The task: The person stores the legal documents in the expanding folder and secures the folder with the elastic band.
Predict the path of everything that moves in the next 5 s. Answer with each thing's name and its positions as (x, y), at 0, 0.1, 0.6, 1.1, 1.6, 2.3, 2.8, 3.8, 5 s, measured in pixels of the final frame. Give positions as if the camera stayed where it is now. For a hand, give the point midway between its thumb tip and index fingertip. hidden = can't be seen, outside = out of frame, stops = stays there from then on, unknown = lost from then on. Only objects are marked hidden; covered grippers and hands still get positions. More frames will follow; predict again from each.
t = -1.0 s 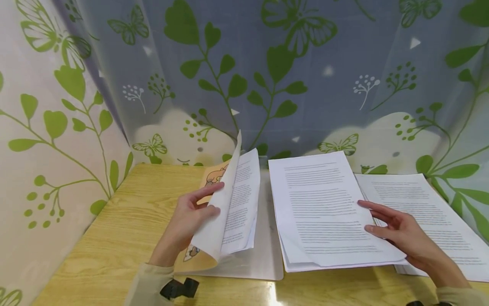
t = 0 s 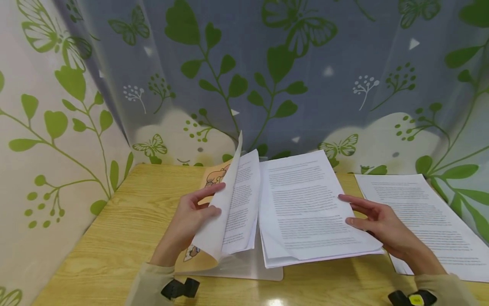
stack of printed documents: (310, 207) (309, 206) (301, 203) (293, 201) (289, 203) (280, 204) (276, 205) (275, 208) (270, 209)
right hand: (339, 205) (337, 204) (329, 201) (324, 200) (320, 201) (309, 202) (303, 201) (296, 198) (283, 199)

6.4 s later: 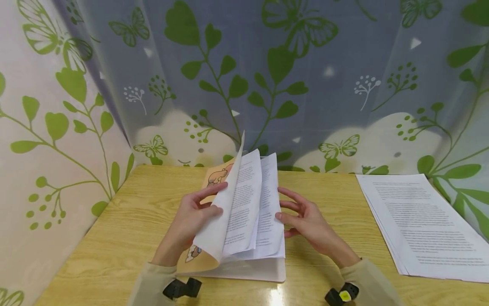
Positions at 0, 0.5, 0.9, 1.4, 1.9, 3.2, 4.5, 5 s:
right hand: (276, 200) (273, 199) (271, 200) (266, 201) (262, 202) (262, 206) (329, 204) (351, 207)

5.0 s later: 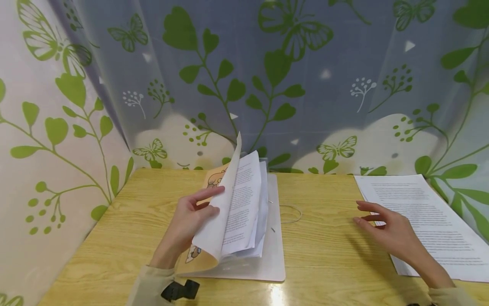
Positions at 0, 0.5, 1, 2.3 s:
right hand: (350, 208) (373, 210) (397, 211) (428, 215)

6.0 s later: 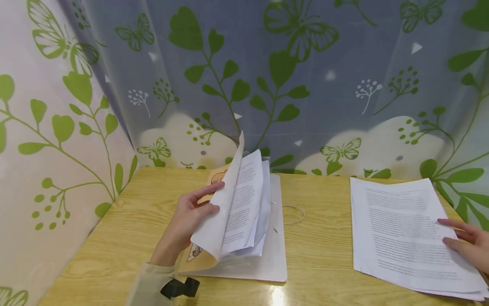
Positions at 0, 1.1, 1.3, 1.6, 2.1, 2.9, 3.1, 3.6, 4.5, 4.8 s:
expanding folder with orange cartoon cover: (231, 219) (233, 220) (233, 220) (234, 219) (236, 218) (240, 218) (241, 218) (242, 218) (246, 220) (246, 220)
stack of printed documents: hidden (393, 220) (388, 218) (379, 218) (360, 217) (340, 215) (335, 215) (329, 215) (327, 210) (321, 208)
left hand: (223, 193) (224, 194) (224, 195) (225, 196) (227, 196) (232, 195) (233, 195) (234, 194) (241, 195) (241, 195)

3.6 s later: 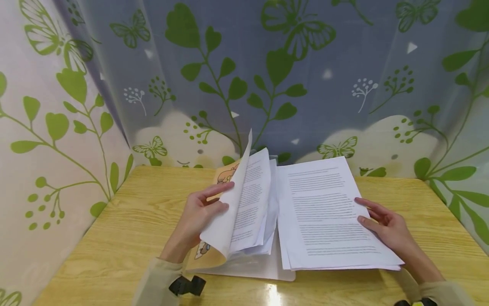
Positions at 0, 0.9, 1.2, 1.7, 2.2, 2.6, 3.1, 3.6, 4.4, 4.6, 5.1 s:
stack of printed documents: (325, 213) (324, 208) (317, 206) (311, 206) (308, 209) (305, 209) (300, 209) (298, 209) (295, 210) stops
right hand: (350, 203) (348, 196) (343, 196) (336, 196) (332, 200) (327, 199) (320, 197) (318, 194) (313, 195) (311, 195) (305, 195)

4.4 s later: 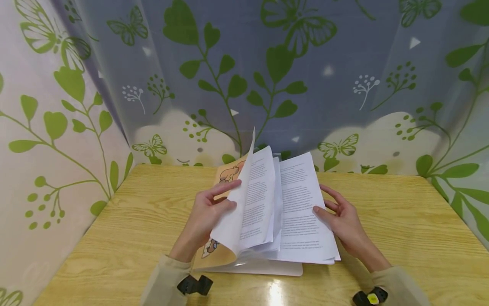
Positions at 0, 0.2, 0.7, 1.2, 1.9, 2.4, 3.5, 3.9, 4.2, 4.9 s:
stack of printed documents: (296, 208) (295, 208) (293, 208) (292, 209) (289, 209) (289, 209) (286, 211) (285, 211) stops
right hand: (313, 194) (311, 193) (306, 193) (301, 193) (295, 194) (295, 190) (293, 192) (290, 192) (288, 192) (283, 194)

